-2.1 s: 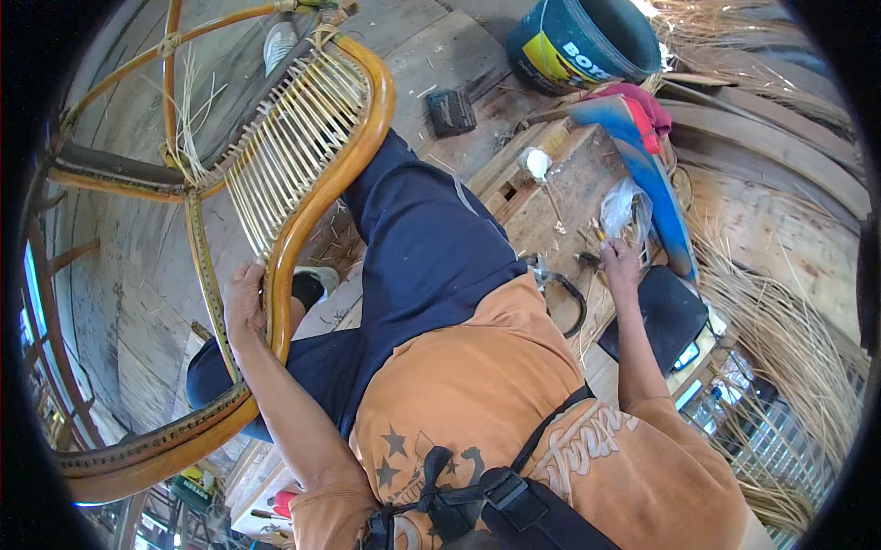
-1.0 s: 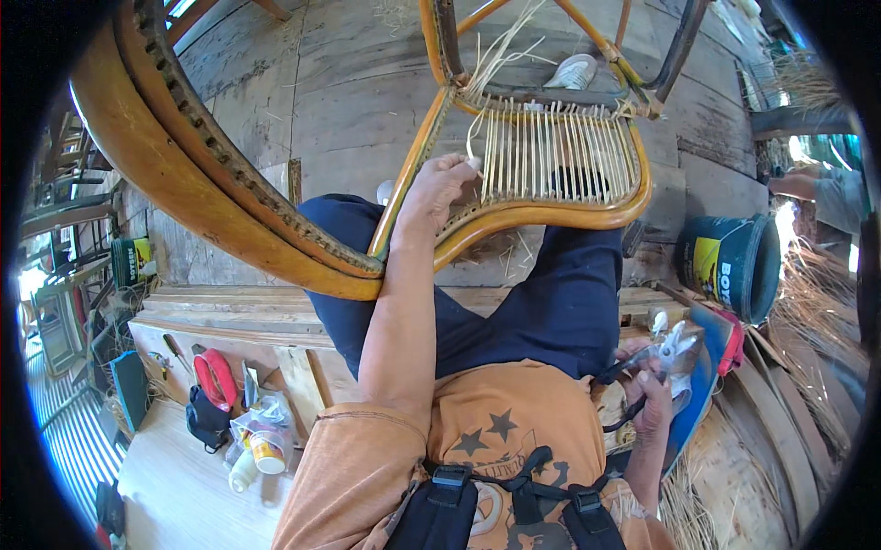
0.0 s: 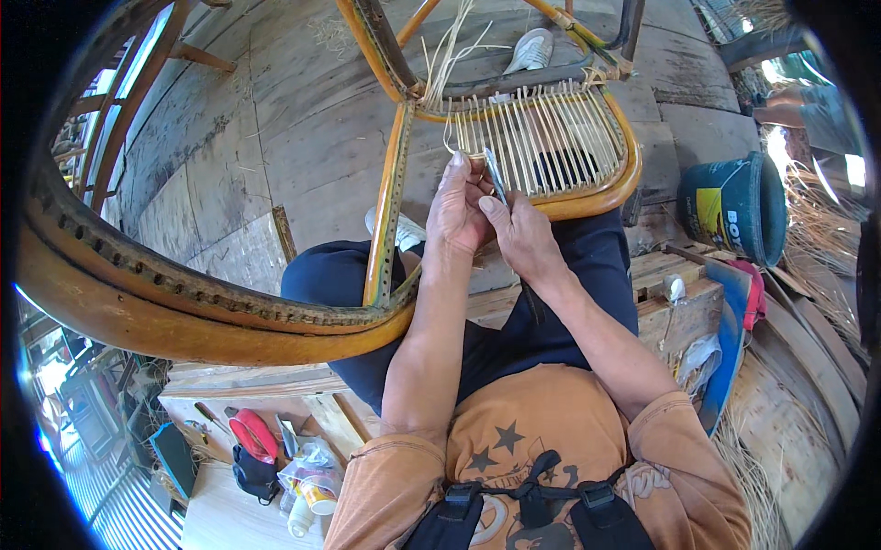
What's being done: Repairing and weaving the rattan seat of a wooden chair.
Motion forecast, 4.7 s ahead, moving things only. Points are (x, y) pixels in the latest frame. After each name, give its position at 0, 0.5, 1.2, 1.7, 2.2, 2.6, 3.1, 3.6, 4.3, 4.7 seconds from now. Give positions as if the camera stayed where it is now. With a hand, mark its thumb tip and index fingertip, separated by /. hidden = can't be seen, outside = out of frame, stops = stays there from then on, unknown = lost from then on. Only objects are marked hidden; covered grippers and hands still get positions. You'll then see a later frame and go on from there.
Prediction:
black loop-handled shears: (512, 227) (509, 215) (636, 404) stops
thin pale rattan strand: (446, 137) (447, 138) (431, 144) (428, 143) (440, 144) (441, 148) (452, 147) stops
thin glue applicator stick: (664, 323) (664, 323) (664, 323) (673, 315) (678, 293) (679, 299) (675, 271) (504, 186) (491, 191) (488, 186)
left hand: (457, 153)/(472, 159) (460, 157)/(474, 163) (436, 180)/(435, 189) (428, 182)/(425, 187) (439, 178)/(436, 182) (436, 177)/(437, 181) (449, 181)/(449, 184) (462, 177)/(468, 177) stops
right hand: (488, 198)/(494, 192) (490, 198)/(497, 193) (646, 358)/(653, 355) (666, 333)/(669, 329) (683, 302)/(682, 300) (683, 308)/(682, 302) (681, 283)/(677, 276) (530, 183)/(524, 181) (514, 186)/(506, 184) (511, 181)/(505, 180)

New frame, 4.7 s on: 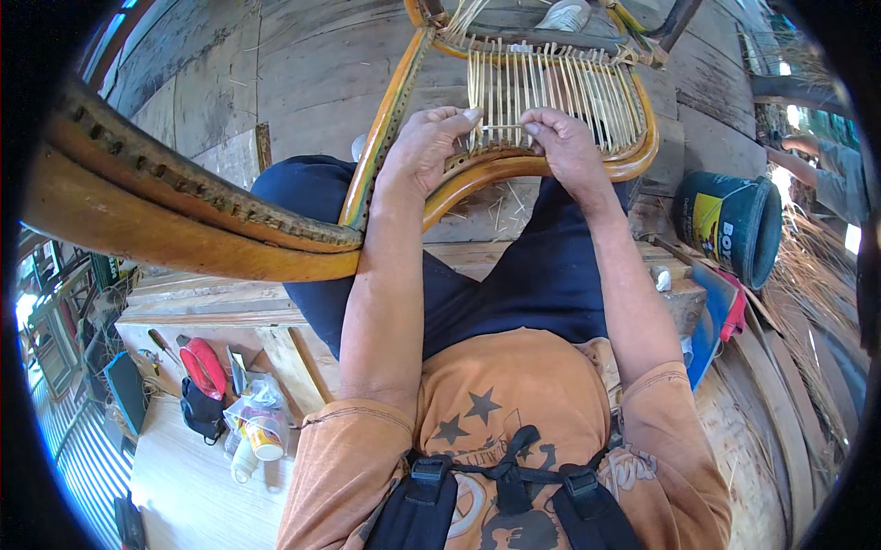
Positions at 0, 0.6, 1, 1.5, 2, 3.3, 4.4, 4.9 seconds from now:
thin pale rattan strand: (471, 82) (466, 85) (449, 91) (459, 94) (459, 99) (469, 95) (468, 95) (462, 101)
thin glue applicator stick: (501, 126) (598, 159) (655, 291) (669, 293) hidden hidden hidden hidden
left hand: (474, 114)/(482, 114) (468, 118)/(469, 121) (444, 132)/(439, 132) (454, 141)/(448, 145) (450, 142)/(444, 144) (464, 139)/(461, 147) (471, 138)/(471, 143) (463, 143)/(462, 145)
right hand: (525, 127)/(519, 126) (635, 183)/(629, 177) (666, 307)/(667, 301) (686, 299)/(696, 294) (667, 257)/(673, 247) (491, 187)/(479, 167) (494, 172)/(474, 153) (484, 179)/(467, 162)

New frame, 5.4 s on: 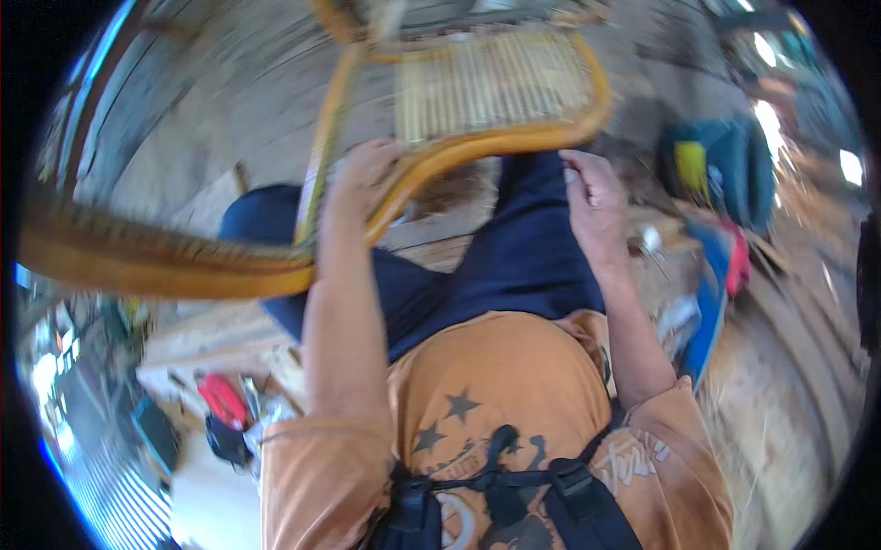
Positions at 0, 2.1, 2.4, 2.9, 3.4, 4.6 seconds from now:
rattan chair with curved wooden frame: (454, 94) (442, 77) stops
left hand: (407, 150)/(413, 152) (382, 143)/(380, 146) stops
right hand: (574, 178)/(573, 162) (649, 338)/(650, 337) (654, 345)/(656, 343) (652, 338)/(654, 332) (667, 330)/(669, 326) (653, 346)/(653, 346)

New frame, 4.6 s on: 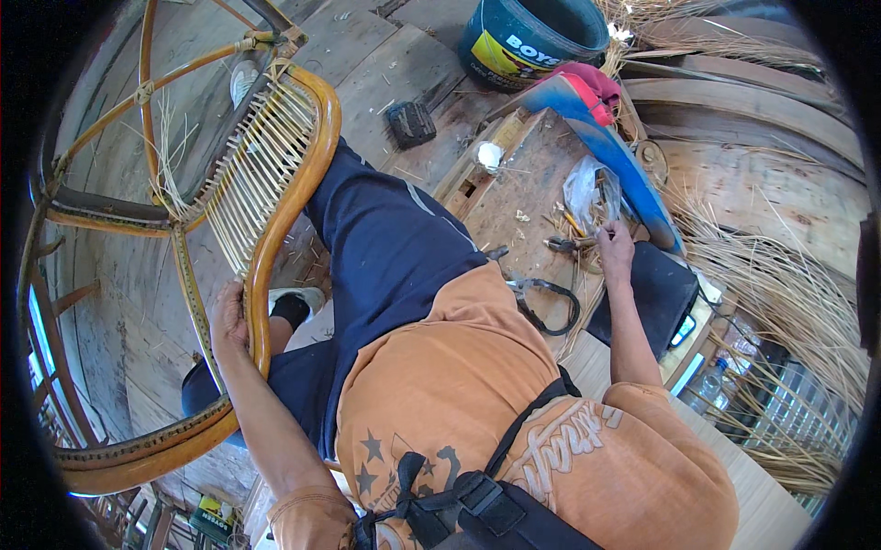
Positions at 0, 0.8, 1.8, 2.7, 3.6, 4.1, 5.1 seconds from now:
rattan chair with curved wooden frame: (245, 195) (256, 189) (235, 212) (237, 207) (240, 211) (245, 204) (210, 209)
thin pale rattan strand: (220, 242) (234, 233) (236, 221) (235, 216) (235, 231) (225, 238) (205, 240)
left hand: (239, 280)/(241, 282) (262, 273)/(265, 269) (268, 253)/(271, 249) (262, 253)/(268, 250) (265, 260)/(274, 260) (238, 258)/(264, 261) (192, 254)/(224, 265)
right hand: (599, 230)/(602, 230) (588, 206)/(586, 198) (255, 266)/(253, 267) (258, 263)/(253, 267) (286, 229)/(273, 217) (338, 187)/(332, 178) (269, 203)/(257, 177)

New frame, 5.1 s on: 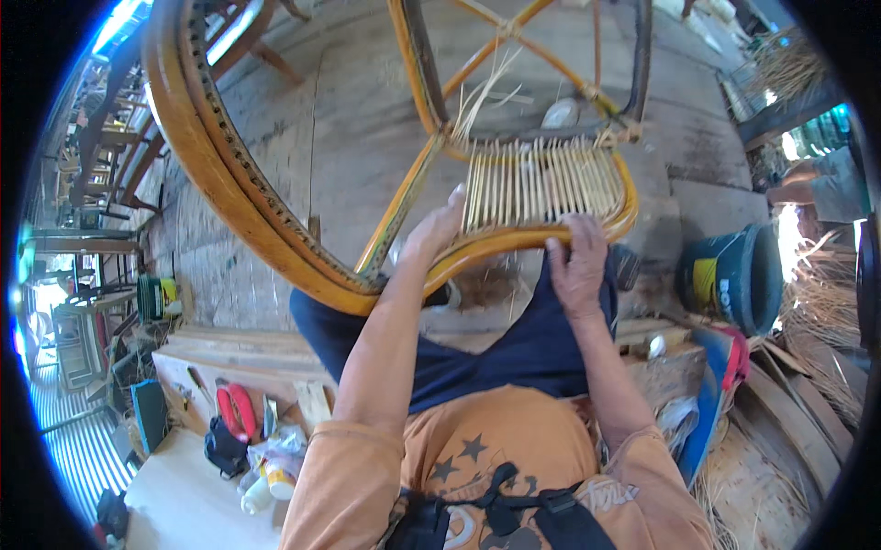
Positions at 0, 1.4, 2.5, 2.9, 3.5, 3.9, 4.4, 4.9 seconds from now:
rattan chair with curved wooden frame: (509, 186) (444, 4) outside outside outside outside outside outside
left hand: (459, 188)/(453, 216) (420, 82)/(410, 75) outside outside outside outside outside outside
right hand: (556, 241)/(570, 220) (520, 14)/outside outside outside outside outside outside outside

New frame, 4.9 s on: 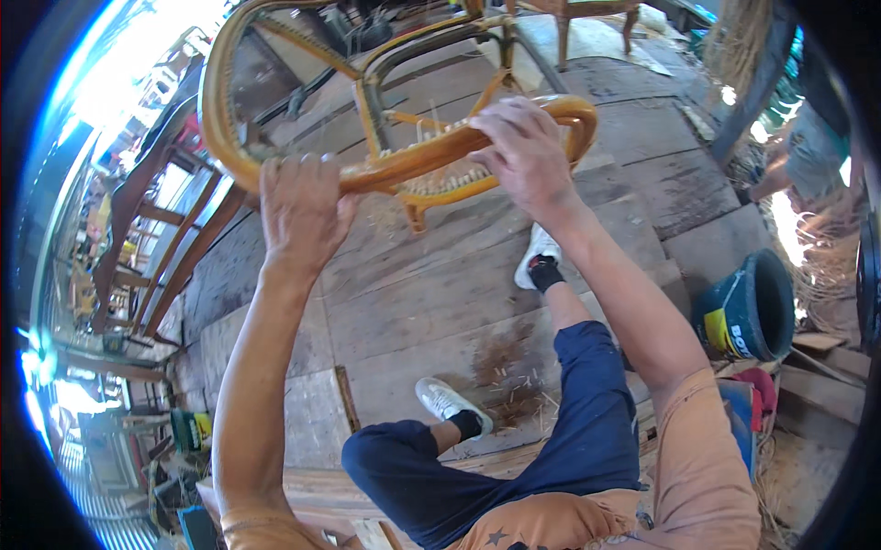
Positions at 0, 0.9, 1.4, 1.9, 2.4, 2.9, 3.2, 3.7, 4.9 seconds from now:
rattan chair with curved wooden frame: (402, 151) (437, 158) (391, 162) (391, 164) (482, 308) (510, 345) stops
left hand: (350, 194)/(339, 165) (351, 214)/(343, 174) (351, 192)/(345, 167) (354, 183)/(341, 159) (470, 435)/(472, 422) (491, 430)/(488, 426) (477, 383)/(478, 389) (487, 384)/(489, 388) (491, 380)/(494, 381)
right hand: (491, 151)/(489, 119) (595, 139)/(591, 109) (398, 192)/(381, 155) (382, 181)/(379, 149) (487, 375)/(474, 361) (513, 413)/(507, 403) (541, 408)/(540, 401) stops

